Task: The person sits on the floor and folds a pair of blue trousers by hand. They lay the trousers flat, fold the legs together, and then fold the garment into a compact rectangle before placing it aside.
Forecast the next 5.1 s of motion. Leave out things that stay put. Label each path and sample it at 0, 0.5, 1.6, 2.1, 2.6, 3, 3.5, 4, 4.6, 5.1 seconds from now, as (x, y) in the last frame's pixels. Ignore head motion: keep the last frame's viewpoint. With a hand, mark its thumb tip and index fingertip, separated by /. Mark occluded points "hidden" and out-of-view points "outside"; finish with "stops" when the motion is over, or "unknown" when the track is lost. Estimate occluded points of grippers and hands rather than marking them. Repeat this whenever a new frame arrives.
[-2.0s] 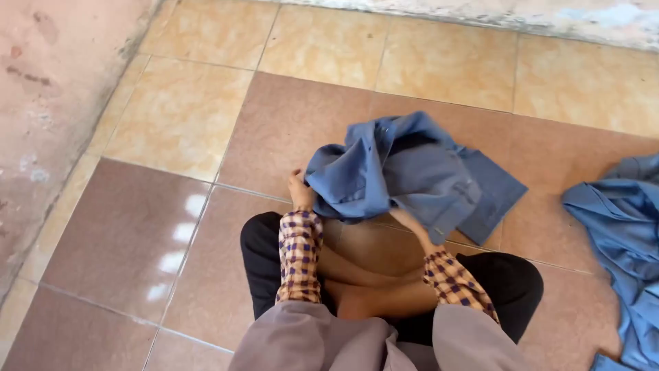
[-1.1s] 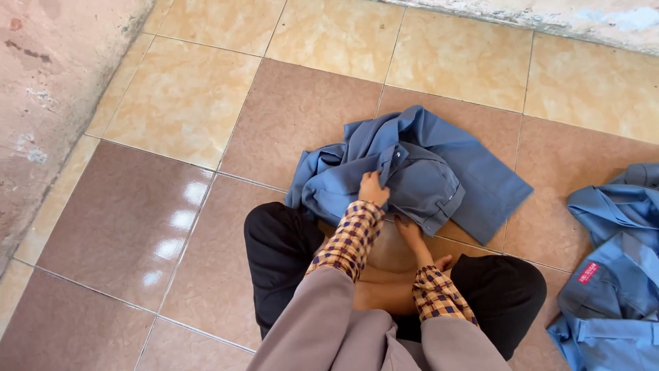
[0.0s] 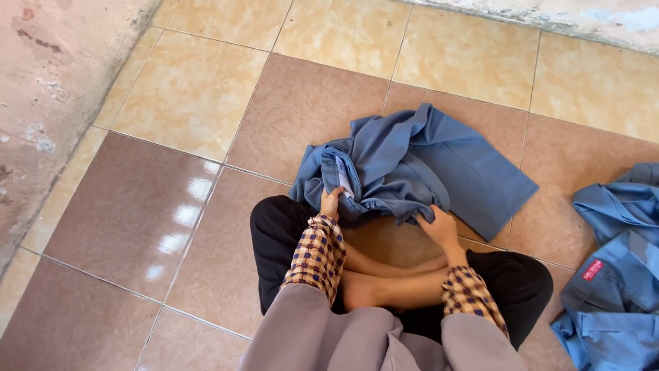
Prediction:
blue trousers: (407, 170) (406, 168) (411, 178) (413, 157) (427, 152) (425, 152) (393, 161) (389, 168) (390, 160) (405, 141)
left hand: (343, 185)/(334, 178) (321, 137)/(328, 132) (324, 151)/(336, 125) (378, 171)/(390, 163) (375, 180)/(383, 148) (359, 173)/(388, 165) (340, 179)/(357, 175) (297, 147)/(317, 159) (310, 158)/(332, 164) (323, 127)/(337, 134)
right hand: (417, 213)/(423, 212) (490, 200)/(474, 164) (496, 220)/(466, 190) (400, 179)/(398, 170) (391, 170)/(397, 151) (393, 197)/(386, 172) (403, 187)/(397, 162) (383, 222)/(390, 218) (371, 187)/(377, 182) (466, 124)/(463, 130)

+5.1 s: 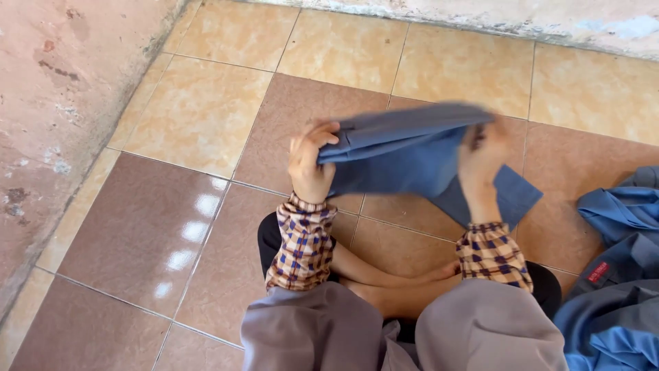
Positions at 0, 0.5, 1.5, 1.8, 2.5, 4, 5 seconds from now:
blue trousers: (407, 149) (417, 164) (399, 158) (395, 147) (382, 168) (411, 181) (397, 170)
left hand: (327, 138)/(340, 143) (312, 170)/(313, 164) (375, 145)/(406, 128) (365, 139)/(377, 120) (329, 140)/(344, 125) (306, 148)/(302, 128) (322, 172)/(305, 167)
right hand: (466, 131)/(464, 137) (413, 198)/(410, 193) (395, 187)/(409, 184) (427, 182)/(455, 145) (484, 155)/(489, 144) (537, 181)/(540, 172) (450, 223)/(451, 223)

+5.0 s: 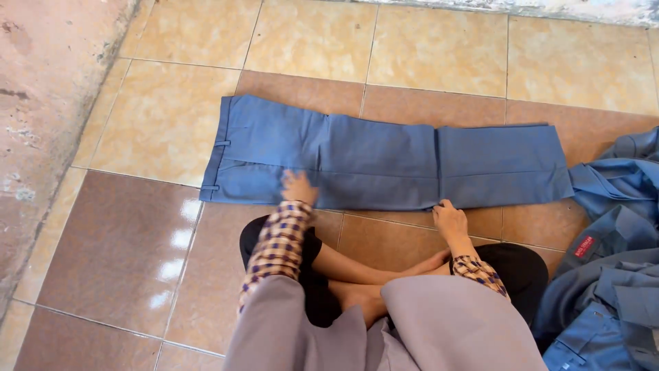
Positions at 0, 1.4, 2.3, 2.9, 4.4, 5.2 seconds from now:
blue trousers: (376, 163) (331, 163) (329, 164) (318, 170) (300, 162) (402, 176)
left hand: (299, 173)/(281, 169) (316, 202)/(297, 173) (360, 199)/(353, 187) (404, 196)/(399, 192) (307, 193)/(296, 182) (412, 230)/(411, 206)
right hand: (433, 211)/(434, 210) (487, 203)/(493, 206) (449, 203)/(458, 197) (418, 209)/(423, 205) (409, 202)/(416, 199) (539, 200)/(542, 193)

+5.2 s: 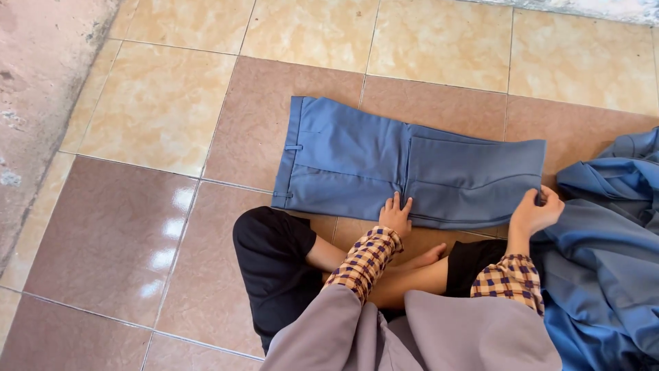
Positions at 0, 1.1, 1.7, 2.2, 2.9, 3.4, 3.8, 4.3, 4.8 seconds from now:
blue trousers: (402, 167) (374, 164) (356, 161) (340, 159) (374, 155) (374, 157) (365, 143) (374, 156) (384, 160)
left hand: (409, 221)/(410, 197) (424, 186)/(419, 183) (322, 162)/(319, 159) (277, 169)/(275, 167) (314, 173)/(309, 161) (390, 204)/(371, 182) (330, 170)/(316, 147) (334, 195)/(319, 178) (366, 190)/(347, 166)
right hand: (538, 194)/(542, 187) (435, 195)/(438, 186) (414, 204)/(426, 199) (413, 205)/(419, 202) (418, 197)/(427, 193) (393, 229)/(404, 230) (424, 186)/(438, 176) (411, 206)/(419, 207) (408, 193)/(425, 180)

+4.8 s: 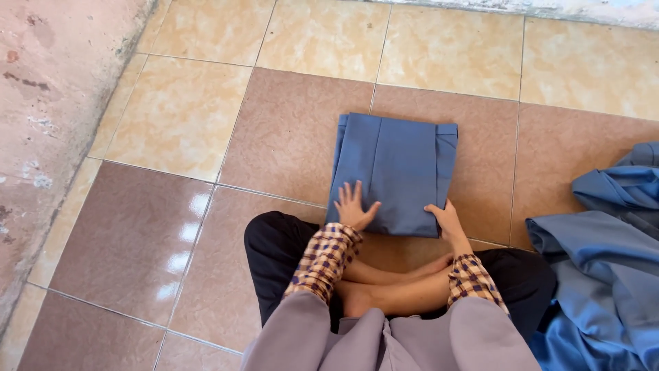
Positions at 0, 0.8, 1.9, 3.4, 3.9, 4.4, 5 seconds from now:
blue trousers: (394, 173) (424, 170) (408, 173) (328, 169) (308, 95) (378, 58) (374, 59)
left hand: (376, 204)/(357, 179) (344, 189)/(342, 188) (352, 204)/(342, 202) (301, 161)/(307, 166) (292, 125)/(298, 129) (332, 105)/(334, 107) (338, 106)/(326, 104)
right hand: (419, 207)/(436, 194) (359, 206)/(364, 187) (438, 198)/(452, 199) (401, 147)/(403, 142) (393, 95)/(398, 89) (404, 67)/(402, 63) (407, 98)/(412, 88)

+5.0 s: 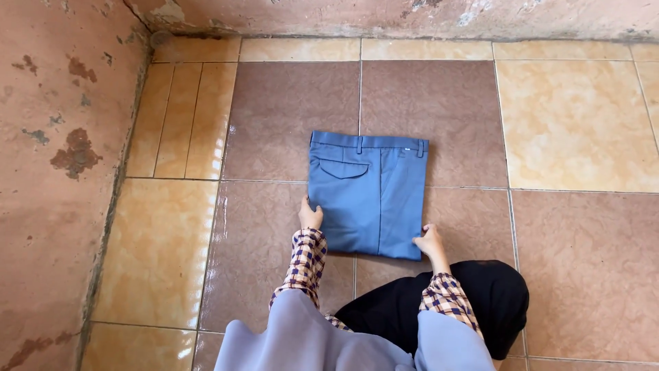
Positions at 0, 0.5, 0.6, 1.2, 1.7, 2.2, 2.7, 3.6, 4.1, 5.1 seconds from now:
blue trousers: (368, 196) (368, 204) (358, 207) (358, 207) (358, 207) (358, 207) (358, 207) hidden hidden hidden
left hand: (319, 205)/(307, 193) (339, 235)/(323, 215) (350, 236)/(333, 218) (340, 239)/(322, 226) (336, 237)/(319, 226) (429, 215)/(420, 194) (528, 278)/(531, 250) outside outside outside
right hand: (410, 238)/(424, 228) (388, 234)/(398, 213) (378, 235)/(383, 217) (370, 241)/(368, 222) (366, 235)/(367, 218) (453, 225)/(464, 207) (557, 309)/(588, 303) outside outside outside

